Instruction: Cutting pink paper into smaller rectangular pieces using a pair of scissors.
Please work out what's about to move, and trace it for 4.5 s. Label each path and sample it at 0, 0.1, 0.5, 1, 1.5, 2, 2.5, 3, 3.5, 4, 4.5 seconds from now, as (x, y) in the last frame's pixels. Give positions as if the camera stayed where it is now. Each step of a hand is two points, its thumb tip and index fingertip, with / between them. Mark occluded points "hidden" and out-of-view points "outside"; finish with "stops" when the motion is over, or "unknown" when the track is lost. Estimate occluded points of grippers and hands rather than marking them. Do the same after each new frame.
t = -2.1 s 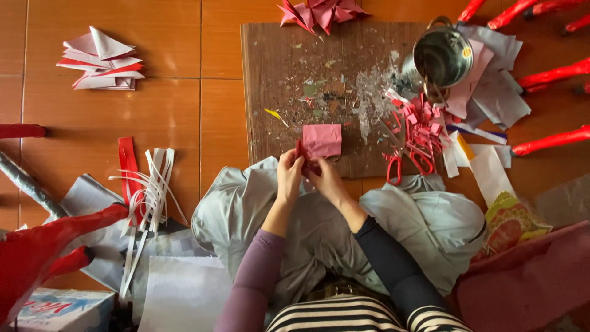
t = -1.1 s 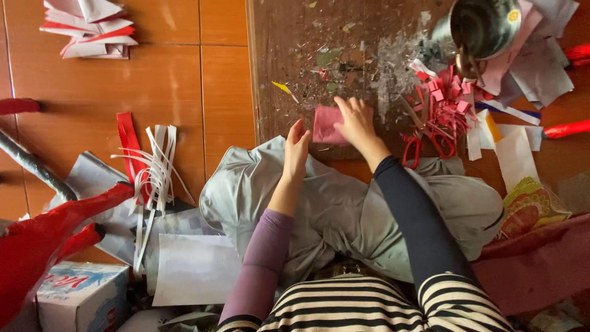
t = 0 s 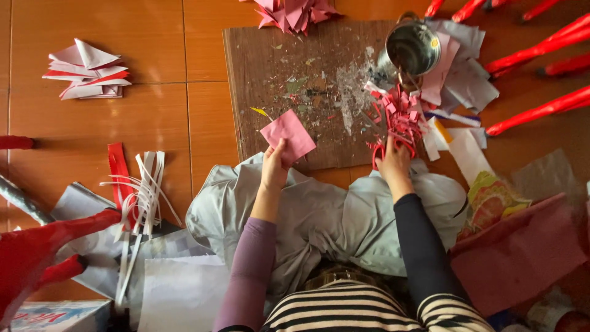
folded pink paper square: (289, 136) (288, 136) (287, 129) (285, 127) (292, 131) (305, 140) (306, 140) (284, 128) (276, 127) (294, 138) (301, 142)
red-handled scissors: (388, 140) (388, 140) (383, 139) (336, 188) (320, 181) (322, 167) (324, 165) (332, 166) (322, 199) (320, 181) (322, 176)
left hand: (282, 142)/(285, 142) (281, 140)/(285, 139) (282, 136)/(284, 130) (282, 134)/(282, 124) (289, 135)/(285, 121) (302, 142)/(297, 124) (305, 146)/(300, 129) (286, 135)/(283, 120) (276, 135)/(276, 121) (293, 142)/(285, 120) (300, 145)/(294, 123)
right hand: (375, 157)/(388, 134) (378, 166)/(391, 137) (385, 156)/(396, 130) (332, 202)/(330, 195) (330, 187)/(312, 187) (327, 172)/(311, 176) (334, 164)/(309, 170) (339, 175)/(319, 168) (320, 217)/(313, 207) (328, 192)/(310, 191) (323, 181)/(312, 188)

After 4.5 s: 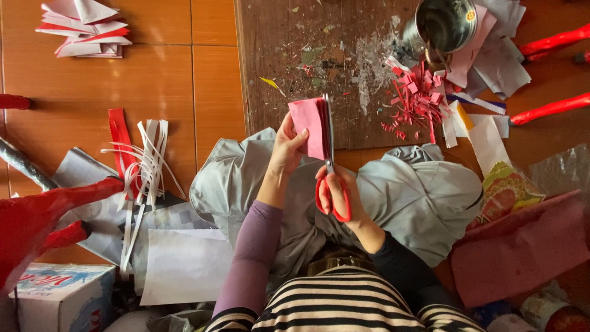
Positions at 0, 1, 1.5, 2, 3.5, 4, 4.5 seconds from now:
folded pink paper square: (310, 127) (284, 109) (285, 111) (283, 111) (326, 147) (317, 116) (281, 112)
red-handled scissors: (330, 168) (322, 187) (326, 183) (326, 185) (354, 151) (354, 126) (323, 177)
left hand: (308, 130)/(302, 105) (280, 120)/(280, 107) (281, 120)/(282, 106) (281, 119)/(281, 104) (320, 146)/(321, 125) (301, 130)/(301, 127) (269, 119)/(276, 113)
right hand: (331, 173)/(318, 178) (321, 204)/(310, 195) (328, 198)/(313, 192) (331, 204)/(314, 195) (337, 145)/(344, 131) (324, 131)/(342, 117) (320, 190)/(314, 184)

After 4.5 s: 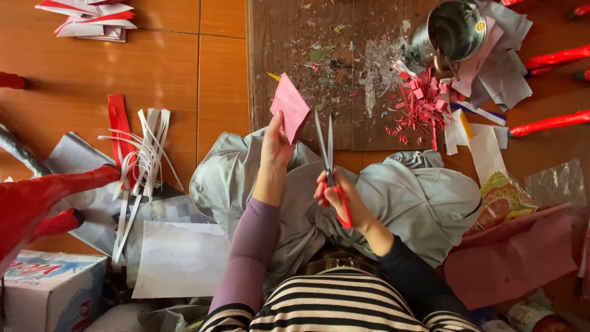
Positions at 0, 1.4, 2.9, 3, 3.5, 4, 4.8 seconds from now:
folded pink paper square: (290, 107) (322, 132) (301, 109) (307, 110) (310, 114) (317, 121) (305, 125)
red-handled scissors: (331, 177) (343, 164) (332, 168) (330, 165) (328, 161) (324, 155) (315, 154)
left hand: (278, 114)/(285, 108) (311, 128)/(312, 123) (298, 118)/(285, 97) (302, 119)/(290, 98) (308, 124)/(296, 99) (313, 132)/(303, 102) (290, 116)/(286, 102)
right hand: (328, 190)/(320, 183) (350, 168)/(328, 175) (324, 176)/(324, 169) (321, 175)/(323, 165) (321, 172)/(324, 169) (316, 162)/(317, 165) (312, 169)/(329, 133)

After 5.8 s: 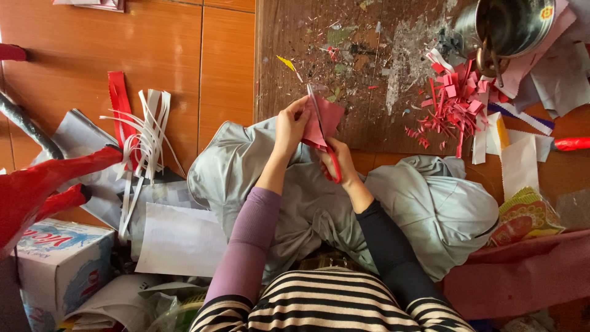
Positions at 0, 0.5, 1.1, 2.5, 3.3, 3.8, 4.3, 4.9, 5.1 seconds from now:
folded pink paper square: (321, 120) (323, 114) (335, 162) (350, 157) (334, 127) (338, 138) (335, 139) stops
red-handled scissors: (324, 140) (322, 135) (380, 143) (396, 135) (358, 157) (344, 157) (338, 158) stops
left hand: (309, 111)/(308, 96) (308, 107)/(306, 98) (343, 153)/(348, 118) (340, 165)/(350, 159) (328, 131)/(332, 131) (337, 140)/(337, 139) (332, 136)/(332, 136) (333, 143)/(330, 135) (333, 145)/(327, 135)
right hand: (318, 149)/(317, 149) (318, 146)/(319, 146) (351, 157)/(363, 145) (368, 147)/(383, 130) (349, 160)/(349, 153) (334, 168)/(336, 157) (328, 168)/(330, 162) (333, 173)/(334, 168) (333, 175)/(333, 170)

